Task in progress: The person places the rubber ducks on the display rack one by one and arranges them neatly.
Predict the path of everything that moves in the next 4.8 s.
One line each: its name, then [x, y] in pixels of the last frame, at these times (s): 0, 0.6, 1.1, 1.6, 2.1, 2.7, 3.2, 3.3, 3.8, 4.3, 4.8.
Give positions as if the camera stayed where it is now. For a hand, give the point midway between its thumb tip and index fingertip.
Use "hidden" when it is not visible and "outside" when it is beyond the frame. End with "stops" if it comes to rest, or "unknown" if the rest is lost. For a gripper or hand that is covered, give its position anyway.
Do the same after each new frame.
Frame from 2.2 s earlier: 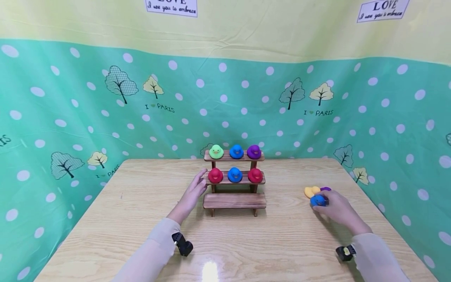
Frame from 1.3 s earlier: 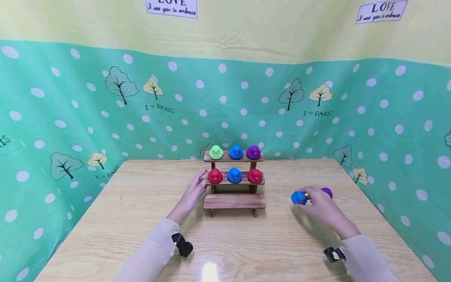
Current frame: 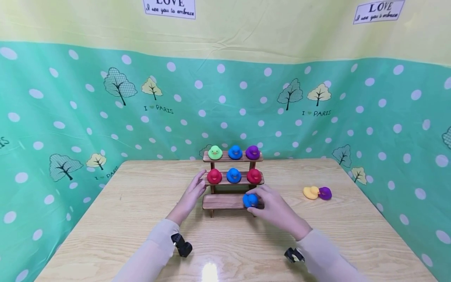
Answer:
blue rubber duck: [250, 201] [226, 202] [217, 201] stops
right hand: [245, 204] [220, 205] [210, 204] [207, 204] [207, 204] [209, 204] [212, 205] [214, 205] [227, 204] [244, 201] [270, 195]

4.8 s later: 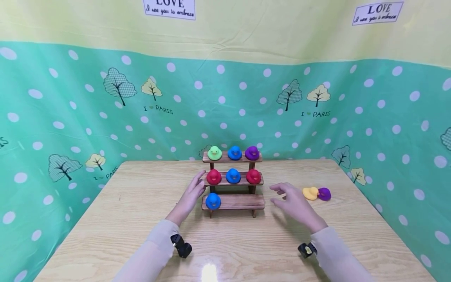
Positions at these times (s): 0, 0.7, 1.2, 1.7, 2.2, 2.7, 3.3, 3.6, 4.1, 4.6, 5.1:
yellow rubber duck: [311, 193] [311, 193] [309, 191] [308, 195] [306, 195] [306, 195] [302, 194] [297, 193] [290, 195] [279, 197] [268, 201]
right hand: [270, 195] [300, 188] [305, 192] [305, 198] [303, 198] [303, 197] [297, 195] [293, 194] [286, 196] [276, 200] [263, 203]

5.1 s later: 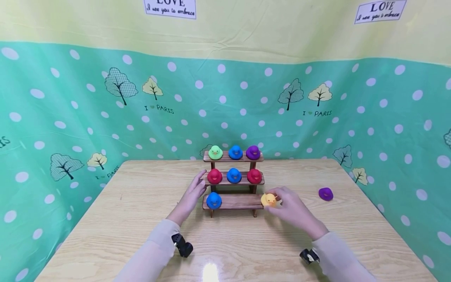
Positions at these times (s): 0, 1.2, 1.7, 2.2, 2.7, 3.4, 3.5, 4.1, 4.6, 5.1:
yellow rubber duck: [268, 201] [238, 201] stops
right hand: [264, 203] [232, 203] [231, 203] [230, 203] [230, 202] [240, 202] [243, 202] [265, 197] [292, 191] [315, 186]

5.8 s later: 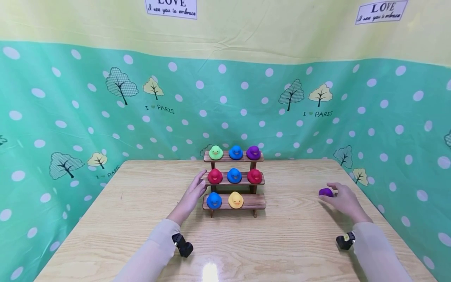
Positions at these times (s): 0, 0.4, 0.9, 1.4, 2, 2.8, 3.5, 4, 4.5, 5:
purple rubber duck: [326, 193] [326, 193] [327, 193] [324, 194] [317, 193] [302, 190] [283, 194] [270, 198] [259, 201] [257, 201]
right hand: [323, 192] [324, 195] [325, 195] [323, 196] [315, 195] [300, 192] [282, 197] [268, 202] [257, 203] [254, 203]

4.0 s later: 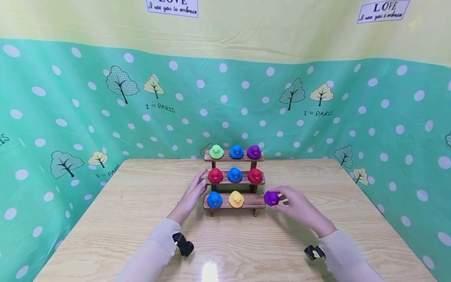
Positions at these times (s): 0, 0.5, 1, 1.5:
purple rubber duck: [271, 198] [260, 201] stops
right hand: [269, 202] [257, 202] stops

